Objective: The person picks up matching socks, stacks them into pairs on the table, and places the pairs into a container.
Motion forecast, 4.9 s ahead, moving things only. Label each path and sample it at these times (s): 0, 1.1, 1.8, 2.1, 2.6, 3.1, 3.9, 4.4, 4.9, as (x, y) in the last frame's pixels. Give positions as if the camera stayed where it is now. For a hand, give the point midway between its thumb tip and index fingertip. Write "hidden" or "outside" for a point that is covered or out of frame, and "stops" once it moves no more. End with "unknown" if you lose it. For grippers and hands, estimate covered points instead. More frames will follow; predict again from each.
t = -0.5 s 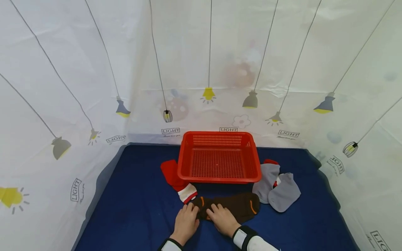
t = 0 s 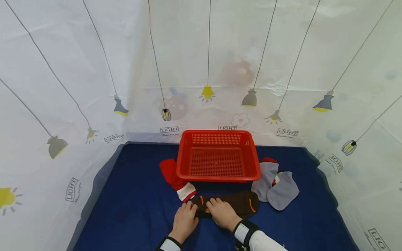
brown sock with orange trim: (235, 204) (218, 212) (220, 214) (224, 214) (229, 213) (236, 213) stops
left hand: (197, 210) (196, 209) (194, 208) (197, 208) (200, 210) (202, 211) (215, 215) (221, 219) (221, 217)
right hand: (210, 206) (199, 187) (205, 186) (217, 190) (233, 196) (251, 202) (258, 204) (254, 203) (252, 203)

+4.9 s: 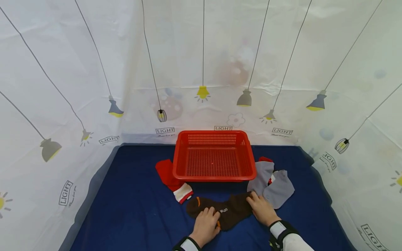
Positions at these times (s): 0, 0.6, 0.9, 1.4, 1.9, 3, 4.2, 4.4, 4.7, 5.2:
brown sock with orange trim: (232, 211) (230, 208) (226, 204) (219, 208) (219, 209) (219, 208) stops
left hand: (218, 217) (213, 210) (205, 204) (197, 208) (200, 214) (198, 212) (197, 209) stops
right hand: (249, 202) (249, 199) (245, 197) (238, 205) (236, 209) (237, 208) (237, 202) stops

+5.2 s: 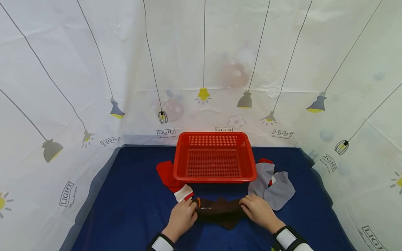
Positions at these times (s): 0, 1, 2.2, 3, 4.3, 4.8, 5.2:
left hand: (196, 207) (197, 206) (195, 193) (198, 203) (193, 201) (193, 205) (193, 205)
right hand: (239, 203) (238, 200) (234, 187) (236, 197) (237, 197) (241, 204) (242, 204)

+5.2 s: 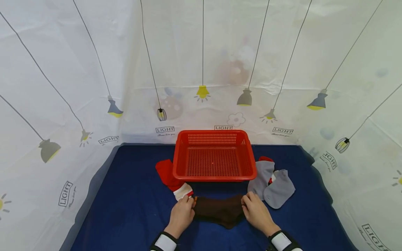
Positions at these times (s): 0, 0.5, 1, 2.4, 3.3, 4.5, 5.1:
brown sock with orange trim: (224, 223) (224, 223) (224, 223) (224, 223) (224, 223) (220, 218) (220, 216)

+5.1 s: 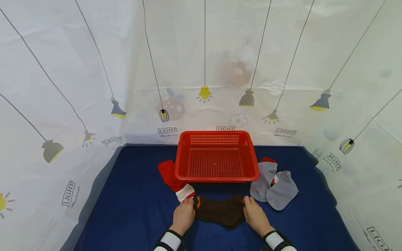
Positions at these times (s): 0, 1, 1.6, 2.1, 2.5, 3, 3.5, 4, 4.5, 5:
brown sock with orange trim: (220, 211) (220, 193) (219, 181) (220, 171) (219, 166) (219, 163) (219, 163) (218, 165) stops
brown sock with orange trim: (222, 217) (221, 198) (220, 185) (221, 174) (220, 170) (220, 166) (220, 166) (219, 167) stops
left hand: (194, 203) (193, 187) (192, 175) (195, 164) (195, 160) (197, 155) (198, 155) (199, 156) (200, 157) (199, 159)
right hand: (242, 202) (245, 185) (243, 173) (242, 164) (241, 159) (239, 155) (237, 155) (234, 157) stops

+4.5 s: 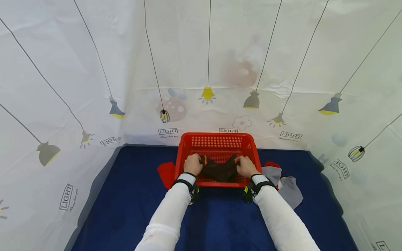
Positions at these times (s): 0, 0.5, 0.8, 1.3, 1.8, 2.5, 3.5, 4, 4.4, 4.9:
left hand: (202, 160) (200, 162) (201, 166) (200, 168) (201, 167) (201, 181) (198, 214) stops
right hand: (235, 162) (235, 161) (236, 161) (236, 162) (233, 166) (234, 183) (242, 210) (256, 205) (274, 195) (280, 186)

